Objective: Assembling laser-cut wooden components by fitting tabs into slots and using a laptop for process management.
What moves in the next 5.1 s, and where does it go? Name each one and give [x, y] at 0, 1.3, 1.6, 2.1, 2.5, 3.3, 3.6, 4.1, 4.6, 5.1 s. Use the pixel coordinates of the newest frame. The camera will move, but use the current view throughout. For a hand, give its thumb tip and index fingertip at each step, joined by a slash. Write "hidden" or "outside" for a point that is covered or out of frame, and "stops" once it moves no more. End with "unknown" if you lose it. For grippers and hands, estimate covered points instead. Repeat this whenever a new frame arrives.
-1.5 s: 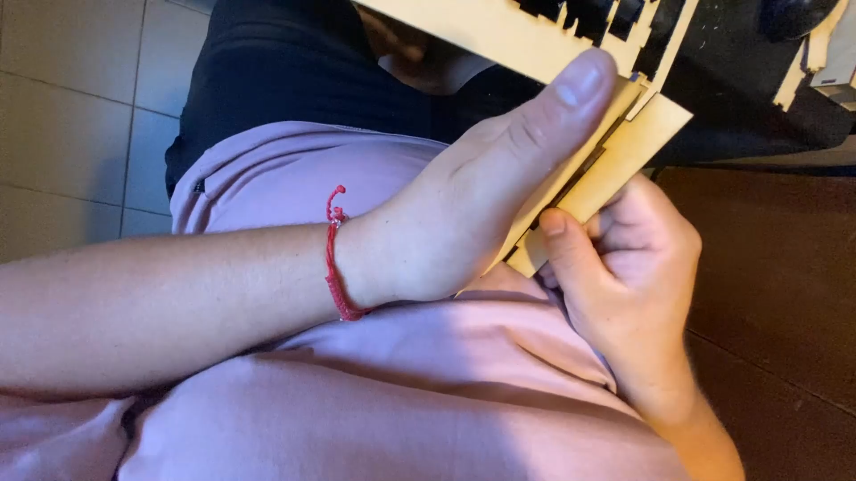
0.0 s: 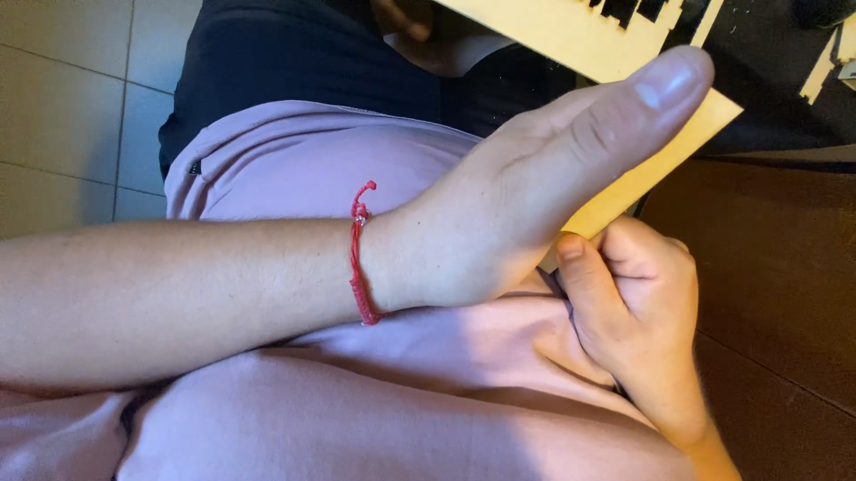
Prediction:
square wooden panel with two slots: hidden [691, 232] [787, 229] [829, 109] [830, 118] [594, 146] [653, 139] [732, 163] [715, 183] [774, 265]
plain wooden strip with tabs: [645, 176] [659, 241] [652, 237] [768, 155] [766, 150] [689, 163] [695, 161] [736, 171] [758, 176] hidden
left hand: [691, 77]/[600, 163] [673, 298]/[775, 179] [765, 295]/[854, 201] [848, 189]/[840, 156] [816, 180]/outside [633, 94]/[648, 86] [678, 162]/[666, 162] [713, 213]/[818, 104] [661, 233]/[787, 116] [626, 247]/outside
right hand: [570, 236]/[597, 288] [541, 236]/[550, 230] [586, 212]/[625, 251] [730, 167]/[728, 197] [711, 154]/[719, 210] [770, 162]/[742, 113] [688, 156]/[835, 89] [716, 171]/[744, 199] [723, 165]/[741, 218] [759, 215]/[756, 277]

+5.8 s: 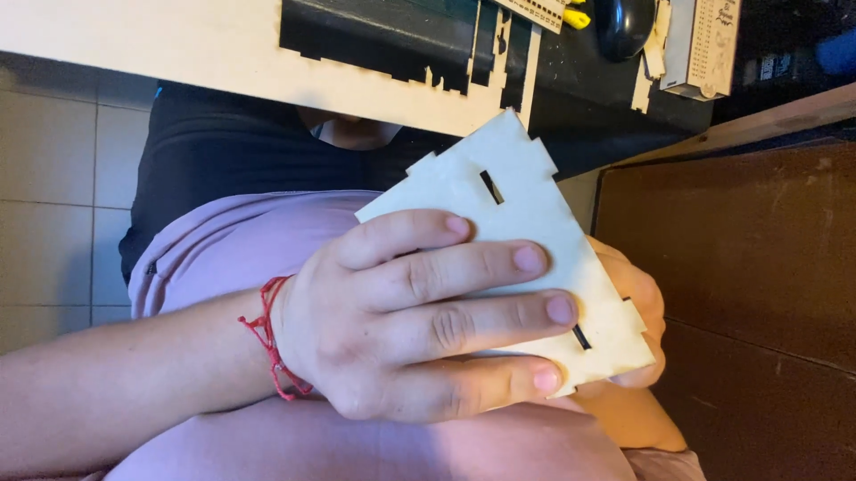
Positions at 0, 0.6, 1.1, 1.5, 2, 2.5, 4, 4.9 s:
square wooden panel with two slots: [508, 254] [493, 252] [492, 250] [523, 238] [439, 213] [437, 222] [306, 141] [260, 139]
plain wooden strip with tabs: hidden hidden hidden [552, 286] [503, 236] [489, 227] outside [413, 30]
left hand: [521, 367]/[557, 371] [516, 369]/[548, 364] [520, 369]/[544, 361] [455, 259]/[522, 252] [436, 206]/[451, 176] [446, 218]/[464, 206] [282, 165]/[278, 83] [230, 153]/[217, 90]
right hand: [618, 298]/[592, 293] [546, 227]/[546, 223] [558, 289]/[574, 269] [539, 300]/[565, 280] [511, 204]/[514, 195] [501, 192]/[533, 130] [407, 24]/outside outside

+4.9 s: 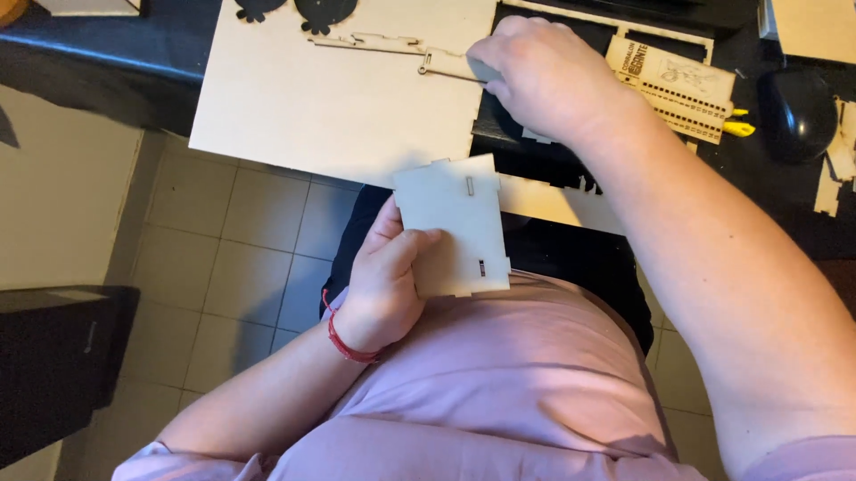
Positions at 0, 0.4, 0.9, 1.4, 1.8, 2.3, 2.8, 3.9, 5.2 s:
square wooden panel with two slots: [452, 227] [445, 231] [499, 255] [515, 266] [517, 276] [524, 282] [529, 285] [526, 274] [531, 289]
wooden strip with ring end: [465, 67] [551, 193] [559, 263] [585, 260] [584, 265] [584, 263] [591, 265] [577, 270] [582, 282]
left hand: [432, 236]/[430, 193] [428, 240]/[434, 193] [484, 261]/[489, 212] [503, 276]/[508, 216] [501, 289]/[518, 257] [508, 302]/[524, 258] [515, 310]/[528, 254] [519, 288]/[531, 280] [518, 315]/[527, 246]
right hand: [497, 83]/[503, 87] [564, 224]/[542, 184] [559, 282]/[555, 239] [576, 263]/[585, 236] [577, 270]/[572, 268] [578, 272]/[578, 231] [580, 275]/[579, 252] [574, 271]/[520, 273] [583, 282]/[515, 278]

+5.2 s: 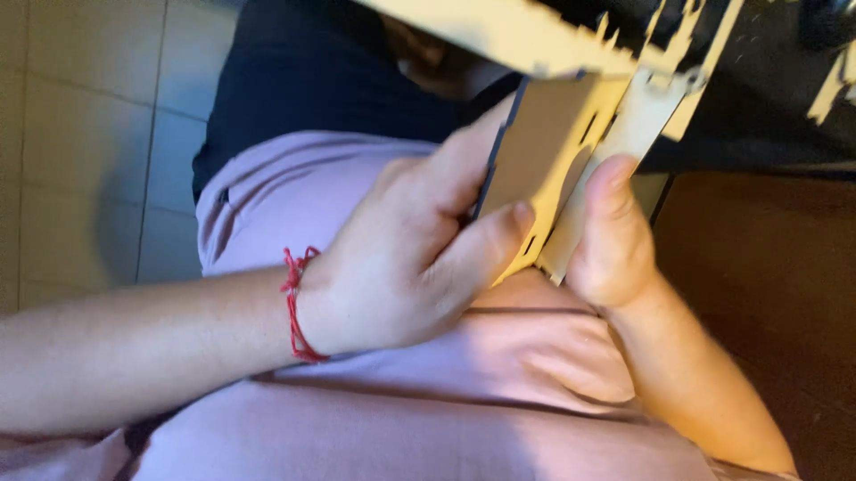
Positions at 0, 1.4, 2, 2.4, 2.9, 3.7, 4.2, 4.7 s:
square wooden panel with two slots: [546, 167] [537, 286] [523, 296] [533, 268] [513, 258] [523, 242] [520, 241] [543, 251]
wooden strip with ring end: [613, 163] [514, 333] [511, 350] [508, 317] [513, 317] [535, 298] [524, 293] [513, 297]
left hand: [519, 209]/[551, 89] [495, 409]/[509, 283] [485, 423]/[503, 302] [483, 405]/[504, 254] [478, 404]/[481, 245] [535, 372]/[468, 226] [537, 356]/[456, 228] [537, 360]/[530, 245]
right hand: [624, 162]/[494, 151] [503, 378]/[557, 274] [512, 391]/[550, 290] [497, 328]/[562, 247] [513, 334]/[569, 271] [545, 317]/[574, 260] [527, 302]/[576, 265] [519, 309]/[556, 265]

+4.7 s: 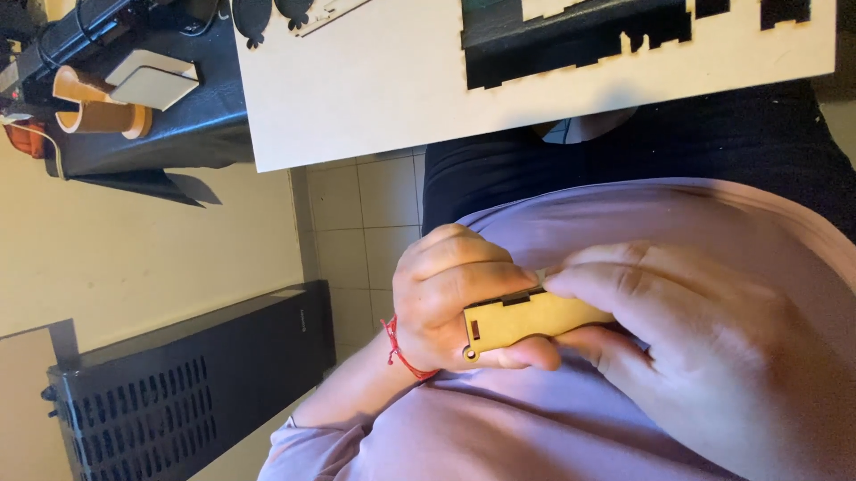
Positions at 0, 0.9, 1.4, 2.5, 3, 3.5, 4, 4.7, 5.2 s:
square wooden panel with two slots: [539, 278] [541, 256] [551, 239] [535, 244] [529, 233] [504, 175] [502, 172] [515, 177] [514, 166]
wooden strip with ring end: [538, 317] [566, 201] [594, 147] [603, 158] [570, 136] [550, 63] [550, 61] [571, 76] [560, 62]
left hand: [551, 364]/[530, 275] [471, 212]/[494, 185] [521, 309]/[538, 190] [514, 241]/[530, 203] [517, 265]/[488, 60] [446, 160]/outside [446, 155]/outside [438, 140]/outside [449, 132]/outside
right hand: [561, 327]/[560, 286] [568, 226]/[567, 173] [609, 175]/[573, 128] [617, 199]/[583, 170] [615, 177]/[561, 114] [550, 327]/[678, 49] [574, 298]/[649, 90] [654, 178]/[652, 118] [640, 184]/[667, 94]

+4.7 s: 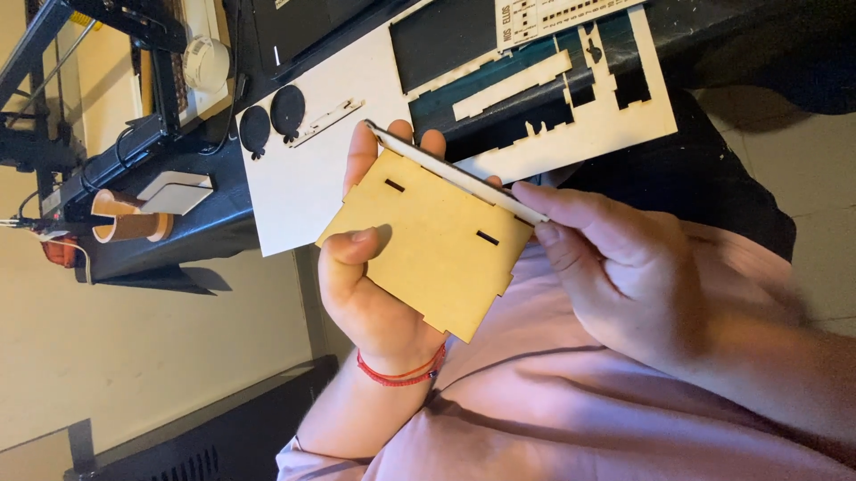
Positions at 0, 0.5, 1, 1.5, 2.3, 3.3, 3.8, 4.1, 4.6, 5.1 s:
square wooden panel with two slots: [428, 243] [432, 235] [441, 244] [448, 239] [511, 241] hidden hidden hidden hidden hidden
wooden strip with ring end: [457, 175] [450, 167] [469, 168] [469, 166] [513, 182] [522, 338] [530, 335] [527, 329] [535, 332] [540, 346]
left hand: [370, 227]/[373, 132] [380, 220]/[364, 134] [380, 229]/[369, 130] [388, 224]/[374, 127] [477, 292]/[408, 191] [498, 370]/[515, 305] [518, 371]/[497, 317] [502, 344]/[499, 311] [517, 337]/[515, 317] [526, 396]/[501, 333]
right hand: [539, 230]/[526, 191] [533, 235]/[520, 179] [546, 227]/[541, 173] [553, 220]/[544, 177] [620, 172]/[580, 158] [540, 340]/[528, 306] [545, 341]/[532, 302] [542, 332]/[530, 296] [549, 362]/[544, 298] [560, 343]/[545, 313]

